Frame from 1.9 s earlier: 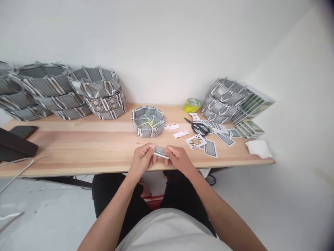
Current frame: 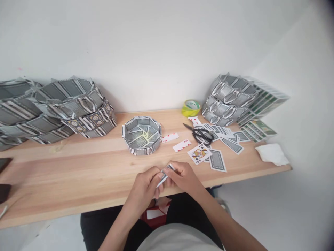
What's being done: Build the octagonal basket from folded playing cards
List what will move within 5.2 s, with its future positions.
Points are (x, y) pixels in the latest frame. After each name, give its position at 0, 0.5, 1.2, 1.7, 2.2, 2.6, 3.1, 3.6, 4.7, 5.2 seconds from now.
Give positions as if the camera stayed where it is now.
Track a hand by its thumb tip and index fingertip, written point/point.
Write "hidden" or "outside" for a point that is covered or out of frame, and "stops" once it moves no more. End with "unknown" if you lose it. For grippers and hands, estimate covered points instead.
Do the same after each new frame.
seven of diamonds playing card: (164, 178) (163, 178) (161, 173) (155, 171) (155, 175) (157, 170) (161, 175) (142, 162) (150, 167) (151, 167)
black scissors: (200, 135) (200, 135) (200, 135) (198, 134) (197, 151) (171, 173) (180, 168) (184, 193) (174, 202) (174, 201)
left hand: (164, 174)/(163, 188) (160, 181)/(159, 194) (165, 175)/(164, 187) (159, 173)/(158, 178) (159, 174)/(160, 173) (164, 173)/(160, 173) (162, 174)/(163, 172) (144, 162)/(144, 164) (152, 168)/(153, 167) (154, 168)/(155, 169)
right hand: (164, 169)/(170, 180) (166, 167)/(170, 185) (193, 155)/(190, 160) (207, 140)/(203, 136) (193, 163)/(196, 158) (167, 185)/(173, 178) (170, 178)/(174, 177) (181, 202)/(180, 195) (170, 212)/(175, 220) (168, 205)/(183, 220)

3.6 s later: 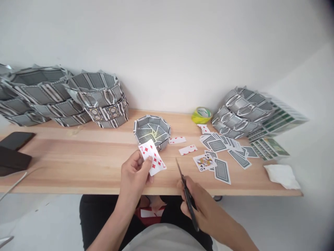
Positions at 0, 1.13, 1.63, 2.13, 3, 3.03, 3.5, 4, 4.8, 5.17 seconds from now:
seven of diamonds playing card: (151, 156) (158, 162) (159, 163) (160, 162) (164, 167) (164, 167) (165, 171) (166, 170) (167, 174) (167, 174)
black scissors: (187, 193) (177, 200) (176, 198) (179, 196) (180, 195) (180, 195) (180, 194) (180, 190) stops
left hand: (154, 156)/(153, 159) (160, 164)/(161, 163) (161, 164)/(161, 165) (162, 163)/(163, 169) (168, 165)/(167, 172) (168, 166)/(167, 172) (171, 169)/(168, 177) (168, 165)/(166, 177) (167, 167)/(166, 182) (167, 167)/(165, 182)
right hand: (183, 201)/(183, 195) (172, 207)/(176, 216) (171, 200)/(183, 218) (172, 202)/(173, 211) unknown

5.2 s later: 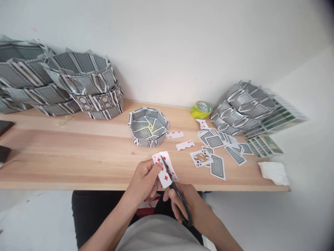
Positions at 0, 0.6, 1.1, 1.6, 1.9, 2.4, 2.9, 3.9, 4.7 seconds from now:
seven of diamonds playing card: (163, 171) (163, 170) (165, 171) (166, 168) (167, 167) (167, 161) (163, 163) (159, 162) (151, 161)
black scissors: (175, 188) (177, 185) (178, 186) (178, 182) (179, 178) (179, 169) (188, 158) (202, 141) (202, 141)
half strip of seven of diamonds card: hidden hidden hidden hidden hidden (176, 151) (164, 146) stops
left hand: (164, 164)/(161, 179) (165, 163)/(162, 176) (167, 165)/(163, 180) (169, 161)/(165, 176) (170, 159)/(167, 173) (170, 155)/(168, 166) (167, 154)/(165, 165) (157, 157)/(155, 167) (150, 164)/(148, 163)
right hand: (164, 193)/(166, 202) (172, 187)/(167, 199) (165, 181)/(163, 201) (173, 184)/(167, 195) (177, 180)/(168, 194) (178, 170)/(171, 191) unknown

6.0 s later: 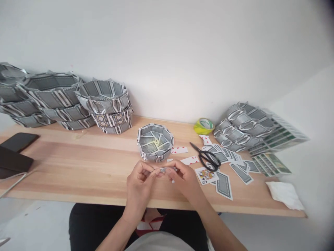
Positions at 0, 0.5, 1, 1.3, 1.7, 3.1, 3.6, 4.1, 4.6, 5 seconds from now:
seven of diamonds playing card: (162, 170) (164, 164) (165, 177) (163, 192) (171, 215) (174, 129) (175, 130) (174, 132) (176, 136) (174, 136)
left hand: (160, 169)/(155, 174) (162, 165)/(161, 162) (162, 178)/(159, 193) (164, 195)/(160, 211) (162, 216)/(161, 234) (173, 125)/(172, 132) (174, 126)/(177, 128) (174, 127)/(173, 130) (177, 133)/(176, 135) (177, 132)/(174, 138)
right hand: (167, 169)/(165, 165) (168, 166)/(169, 171) (168, 176)/(171, 185) (166, 191)/(171, 200) (175, 216)/(183, 226) (179, 137)/(176, 131) (183, 136)/(179, 132) (181, 137)/(177, 133) (176, 137)/(174, 141) (177, 137)/(177, 146)

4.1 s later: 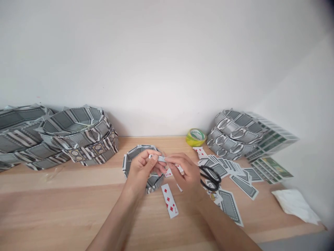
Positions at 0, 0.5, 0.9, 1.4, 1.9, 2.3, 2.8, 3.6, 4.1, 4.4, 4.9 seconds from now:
seven of diamonds playing card: (161, 159) (165, 162) (163, 163) (162, 162) (162, 159) (162, 161) (165, 164) (168, 160) (166, 164) (170, 161) (169, 162)
left hand: (160, 155)/(161, 156) (166, 160)/(165, 161) (165, 158)/(163, 165) (160, 155)/(157, 161) (165, 158)/(161, 164) (161, 156)/(157, 169) (165, 160)/(163, 171) (169, 163)/(168, 171) (165, 167)/(162, 174) (169, 167)/(167, 173) (169, 166)/(167, 171)
right hand: (171, 164)/(165, 160) (165, 164)/(164, 168) (167, 163)/(169, 173) (170, 161)/(167, 170) (169, 160)/(168, 167) (167, 167)/(162, 163) (167, 163)/(167, 166) (170, 157)/(176, 165) (167, 164)/(166, 160) (172, 160)/(171, 161) (169, 162)/(169, 162)

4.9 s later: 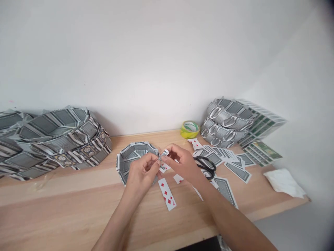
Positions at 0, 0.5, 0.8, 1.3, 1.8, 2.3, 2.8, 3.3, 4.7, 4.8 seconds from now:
seven of diamonds playing card: (162, 157) (162, 168) (161, 170) (159, 167) (160, 164) (166, 163) (168, 168) (163, 162) (166, 159) (166, 160)
left hand: (162, 161)/(161, 167) (162, 160)/(160, 166) (161, 163)/(158, 170) (159, 157)/(158, 164) (158, 157)/(158, 165) (163, 159)/(163, 157) (165, 165)/(168, 160) (160, 159)/(160, 161) (163, 159)/(168, 162) (163, 159)/(169, 163)
right hand: (162, 157)/(163, 157) (164, 160)/(160, 162) (165, 164)/(160, 167) (167, 160)/(159, 165) (159, 159)/(163, 168) (165, 156)/(167, 166) (166, 164)/(167, 173) (165, 159)/(164, 164) (167, 151)/(169, 158) (167, 151)/(169, 158)

